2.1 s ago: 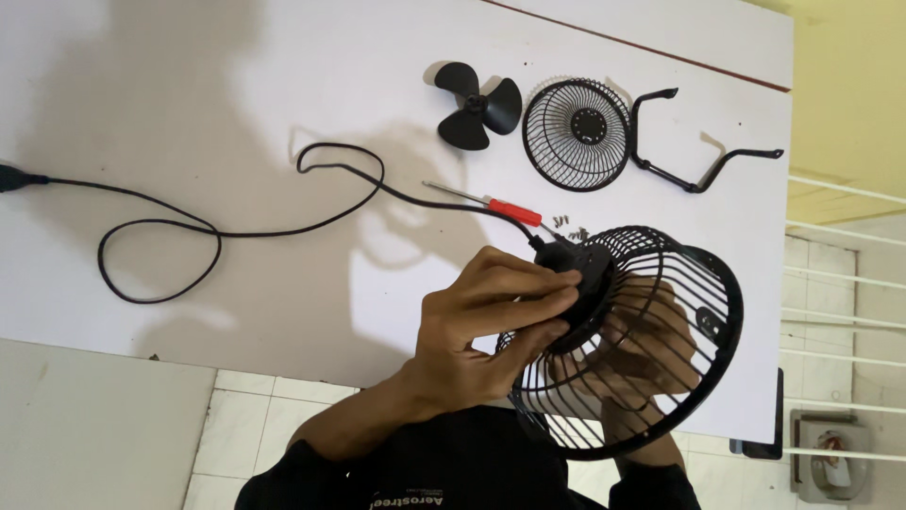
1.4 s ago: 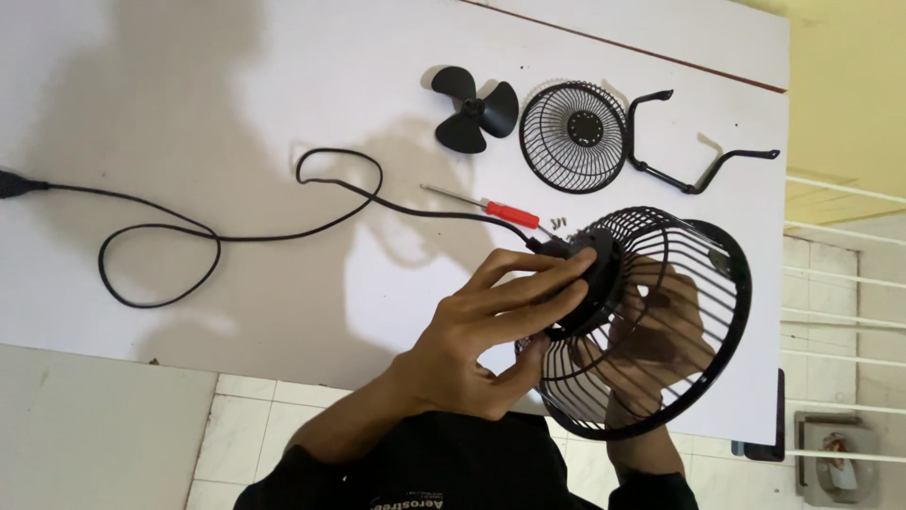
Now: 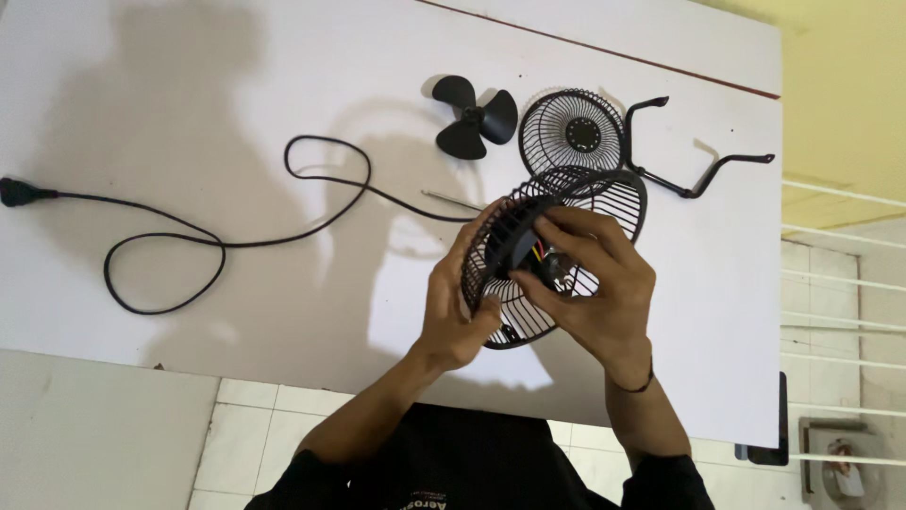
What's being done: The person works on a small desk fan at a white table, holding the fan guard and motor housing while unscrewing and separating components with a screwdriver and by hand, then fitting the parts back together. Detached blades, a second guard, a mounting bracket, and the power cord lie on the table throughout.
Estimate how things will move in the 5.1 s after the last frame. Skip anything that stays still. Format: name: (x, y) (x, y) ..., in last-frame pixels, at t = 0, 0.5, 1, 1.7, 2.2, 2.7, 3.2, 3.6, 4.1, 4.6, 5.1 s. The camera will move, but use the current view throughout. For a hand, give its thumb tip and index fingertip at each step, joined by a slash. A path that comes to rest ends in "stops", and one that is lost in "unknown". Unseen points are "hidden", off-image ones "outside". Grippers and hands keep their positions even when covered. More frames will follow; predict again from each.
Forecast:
black wire fan guard with motor and cord: (545, 255) (550, 252) (548, 247) (541, 242) (545, 246) (555, 247) (549, 248) (545, 245) (544, 250) (516, 198) (506, 170)
left hand: (493, 302)/(501, 209) (483, 294)/(496, 218) (474, 302)/(487, 209) (472, 273)/(486, 204) (484, 261)/(500, 197) (490, 263)/(506, 223) (481, 286)/(501, 210) (476, 247)/(502, 222) (474, 249)/(498, 234) (443, 217)/(472, 210) (458, 243)/(468, 232)
right hand: (518, 272)/(542, 219) (515, 262)/(555, 212) (511, 259)/(559, 205) (502, 268)/(531, 209) (506, 263)/(519, 228) (510, 259)/(536, 237) (513, 270)/(528, 251) (515, 270)/(508, 218) (512, 274)/(515, 218) (544, 246)/(583, 185) (548, 212)/(544, 175)

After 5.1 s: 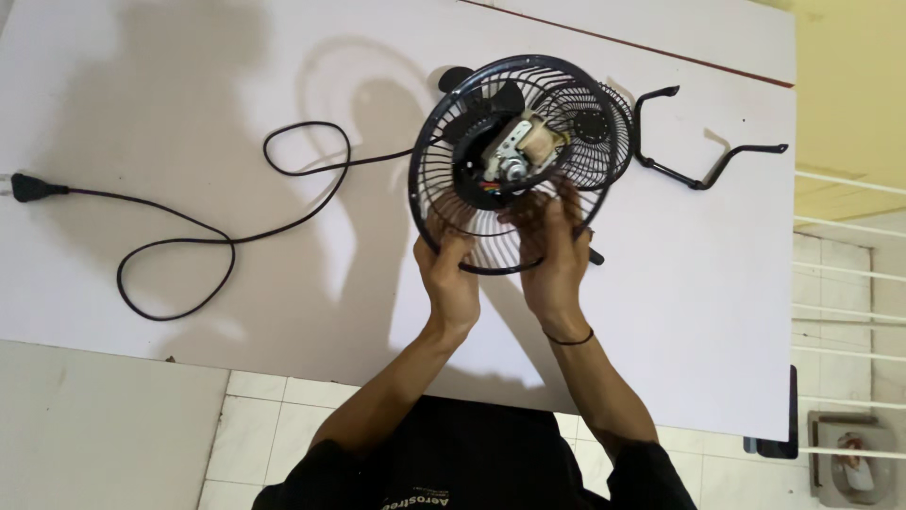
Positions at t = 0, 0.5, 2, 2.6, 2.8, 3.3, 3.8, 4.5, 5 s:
black wire fan guard with motor and cord: (512, 163) (531, 161) (541, 176) (560, 185) (555, 184) (552, 196) (553, 201) (564, 200) (569, 206)
left hand: (464, 237)/(474, 225) (476, 233)/(484, 189) (482, 255)/(491, 218) (486, 241)/(480, 194) (478, 253)/(470, 190) (480, 254)/(475, 192) (474, 255)/(470, 190) (491, 259)/(476, 195) (495, 269)/(475, 198)
right hand: (555, 205)/(551, 168) (595, 196)/(578, 163) (530, 228)/(522, 181) (534, 225)/(551, 162) (538, 226)/(543, 165) (550, 225)/(538, 170) (543, 235)/(542, 170) (523, 229)/(553, 172) (525, 248)/(537, 188)

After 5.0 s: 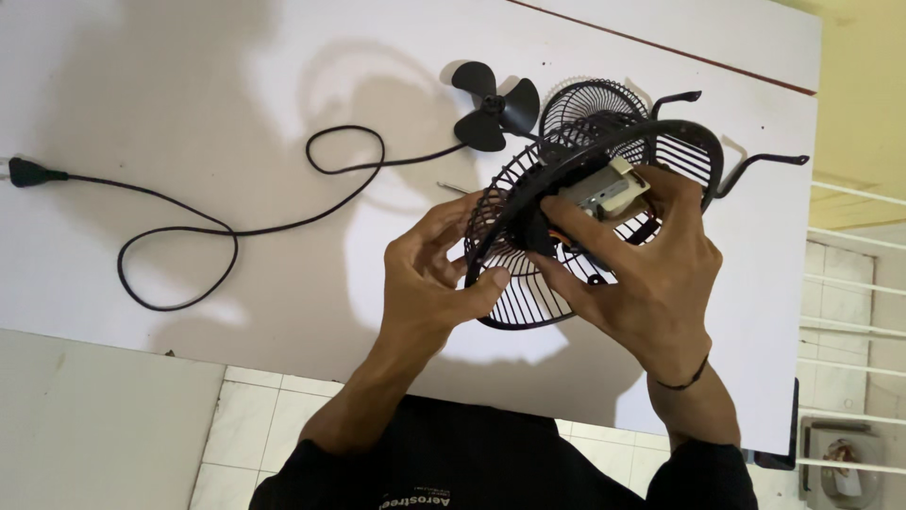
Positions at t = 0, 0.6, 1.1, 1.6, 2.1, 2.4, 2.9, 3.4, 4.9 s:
black wire fan guard with motor and cord: (583, 215) (587, 213) (588, 222) (575, 216) (571, 221) (568, 219) (556, 196) (554, 196) (497, 260)
left hand: (504, 276)/(486, 201) (496, 266)/(487, 196) (495, 272)/(485, 200) (496, 276)/(483, 204) (490, 277)/(473, 201) (486, 278)/(474, 207) (465, 239)/(469, 191) (463, 229)/(473, 193) (429, 220)/(454, 230)
right hand: (535, 255)/(552, 196) (544, 259)/(554, 212) (537, 262)/(562, 209) (541, 250)/(553, 201) (539, 252)/(550, 210) (533, 253)/(551, 205) (542, 248)/(556, 173) (541, 257)/(555, 166) (490, 288)/(475, 251)

